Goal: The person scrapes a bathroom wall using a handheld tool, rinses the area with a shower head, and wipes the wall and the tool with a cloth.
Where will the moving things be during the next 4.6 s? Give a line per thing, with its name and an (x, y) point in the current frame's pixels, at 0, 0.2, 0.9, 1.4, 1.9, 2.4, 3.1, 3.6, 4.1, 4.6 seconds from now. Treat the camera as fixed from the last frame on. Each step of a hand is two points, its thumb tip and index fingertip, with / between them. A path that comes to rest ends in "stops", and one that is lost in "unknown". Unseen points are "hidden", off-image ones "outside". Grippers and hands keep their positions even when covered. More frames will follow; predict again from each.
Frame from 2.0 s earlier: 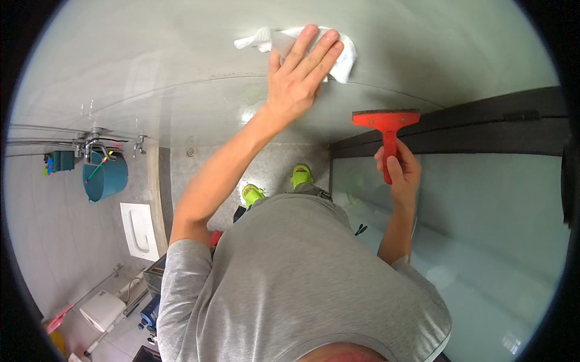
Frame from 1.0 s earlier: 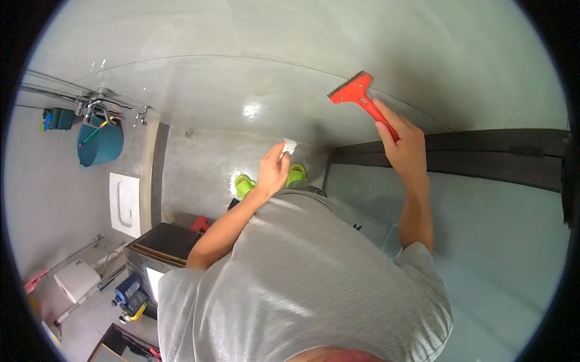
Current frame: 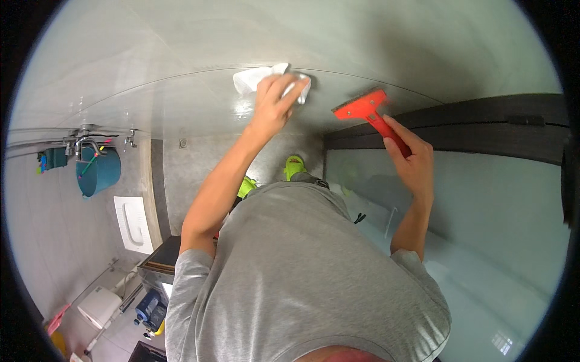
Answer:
red handheld scraper: (373, 119) (355, 89) (354, 83) (349, 81) (309, 68) (305, 78) (249, 105) (273, 90) (294, 84) (292, 109)
white wiping cloth: (271, 79) (264, 118) (249, 152) (254, 158) (255, 159) (252, 162) (248, 160) (288, 131) (302, 110) (244, 112)
left hand: (287, 101)/(308, 80) (276, 137)/(295, 120) (258, 165)/(266, 155) (259, 167)/(265, 159) (251, 168)/(256, 159) (248, 172)/(250, 164) (249, 158)/(249, 148) (291, 102)/(301, 103) (298, 100)/(305, 96) (278, 123)/(282, 99)
right hand: (389, 138)/(391, 117) (374, 113)/(374, 92) (366, 108)/(373, 88) (356, 106)/(364, 86) (325, 92)/(327, 72) (323, 98)/(321, 78) (282, 149)/(270, 108) (308, 111)/(290, 107) (329, 115)/(310, 101) (323, 130)/(310, 104)

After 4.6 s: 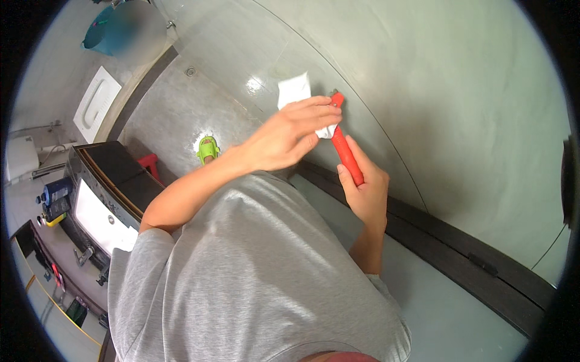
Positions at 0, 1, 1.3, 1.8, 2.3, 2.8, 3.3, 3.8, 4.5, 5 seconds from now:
red handheld scraper: (333, 129) (225, 104) (197, 92) (284, 136) (317, 165) (355, 105) (352, 95) (347, 86) (338, 69) (337, 75)
white wiping cloth: (302, 98) (102, 73) (96, 141) (277, 67) (322, 69) (319, 142) (341, 160) (342, 146) (333, 133) (328, 136)
left hand: (320, 132)/(339, 117) (91, 76)/(98, 63) (85, 148)/(89, 139) (279, 83)/(286, 74) (333, 80)/(347, 82) (320, 119)/(329, 107) (363, 102)/(357, 115) (357, 95)/(359, 108) (348, 76)/(351, 90) (345, 78)/(347, 96)
right hand: (342, 165)/(351, 138) (244, 122)/(242, 120) (206, 115)/(204, 99) (287, 153)/(287, 140) (315, 189)/(319, 173) (378, 141)/(360, 129) (370, 128)/(362, 116) (364, 119)/(355, 109) (357, 101)/(346, 92) (353, 103)/(344, 97)

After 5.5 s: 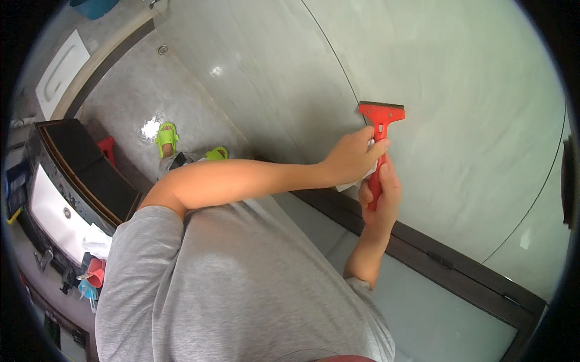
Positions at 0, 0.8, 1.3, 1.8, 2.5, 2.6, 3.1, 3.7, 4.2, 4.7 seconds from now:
red handheld scraper: (381, 129) (382, 121) (379, 119) (375, 117) (370, 102) (372, 104) (368, 91) (366, 92) (365, 85) (364, 80)
white wiping cloth: (356, 180) (363, 173) (359, 170) (354, 167) (350, 154) (351, 157) (347, 145) (344, 145) (344, 137) (342, 135)
left hand: (386, 141)/(372, 148) (391, 133)/(377, 145) (389, 128)/(376, 140) (382, 128)/(373, 142) (379, 115)/(371, 129) (378, 109)/(372, 123) (378, 101)/(365, 117) (377, 99)/(361, 117) (373, 94)/(358, 110) (372, 93)/(360, 111)
right hand: (387, 163)/(374, 146) (391, 156)/(380, 141) (389, 157)/(377, 143) (384, 153)/(374, 137) (380, 141)/(371, 126) (380, 136)/(371, 122) (378, 132)/(368, 117) (376, 124)/(363, 111) (375, 119)/(360, 106) (375, 119)/(361, 106)

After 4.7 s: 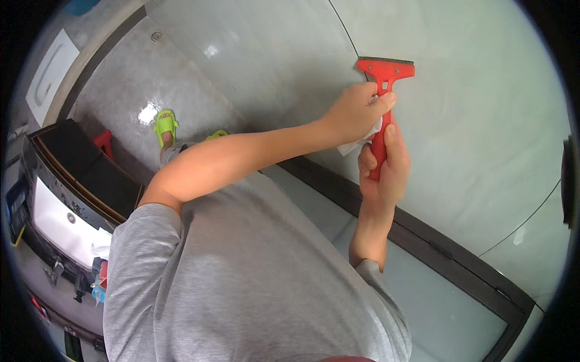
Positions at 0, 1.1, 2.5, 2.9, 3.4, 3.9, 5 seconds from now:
red handheld scraper: (385, 86) (387, 95) (357, 106) (355, 97) (354, 97) (353, 95) (347, 76)
white wiping cloth: (360, 140) (360, 145) (329, 155) (324, 148) (320, 148) (318, 146) (307, 134)
left hand: (393, 101)/(378, 115) (394, 106)/(379, 116) (359, 118)/(358, 116) (360, 110)/(358, 108) (356, 108)/(355, 105) (358, 102)/(357, 102) (357, 88)/(342, 97)
right hand: (396, 129)/(381, 112) (394, 133)/(381, 114) (350, 138)/(362, 122) (348, 135)/(359, 118) (346, 133)/(358, 115) (347, 128)/(363, 109) (332, 115)/(347, 91)

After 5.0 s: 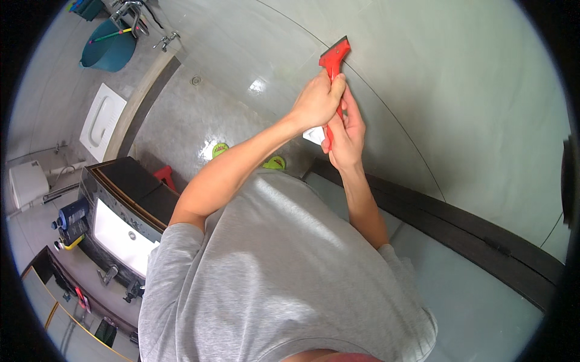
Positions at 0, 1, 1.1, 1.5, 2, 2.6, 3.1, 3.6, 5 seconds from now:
red handheld scraper: (333, 70) (338, 76) (334, 70) (337, 71) (331, 67) (333, 70) (332, 72) (331, 71) (339, 81)
white wiping cloth: (314, 135) (316, 140) (312, 133) (316, 136) (310, 132) (311, 135) (310, 135) (310, 134) (323, 143)
left hand: (346, 78)/(340, 91) (349, 78)/(342, 96) (348, 78)/(342, 96) (347, 75)/(342, 93) (343, 72)/(337, 91) (345, 78)/(338, 100) (345, 78)/(340, 95) (344, 77)/(339, 95) (348, 86)/(348, 107)

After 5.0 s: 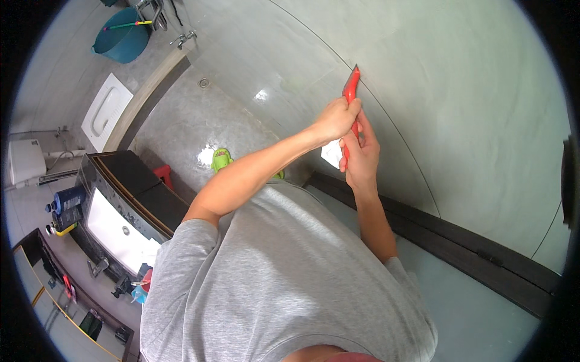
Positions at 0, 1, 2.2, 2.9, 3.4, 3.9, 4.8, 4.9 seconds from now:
red handheld scraper: (351, 96) (353, 98) (350, 95) (364, 109) (355, 103) (356, 106) (360, 109) (349, 97)
white wiping cloth: (332, 153) (336, 156) (333, 153) (342, 165) (337, 159) (335, 161) (339, 164) (331, 153)
left hand: (359, 100)/(357, 121) (361, 101)/(361, 121) (359, 99)/(358, 119) (368, 107)/(364, 129) (361, 104)/(359, 127) (364, 108)/(362, 130) (367, 108)/(363, 129) (361, 103)/(359, 125)
right hand: (345, 130)/(353, 108) (346, 127)/(355, 109) (345, 128)/(354, 109) (357, 139)/(366, 122) (350, 133)/(357, 116) (349, 135)/(358, 118) (351, 137)/(361, 119) (346, 130)/(355, 112)

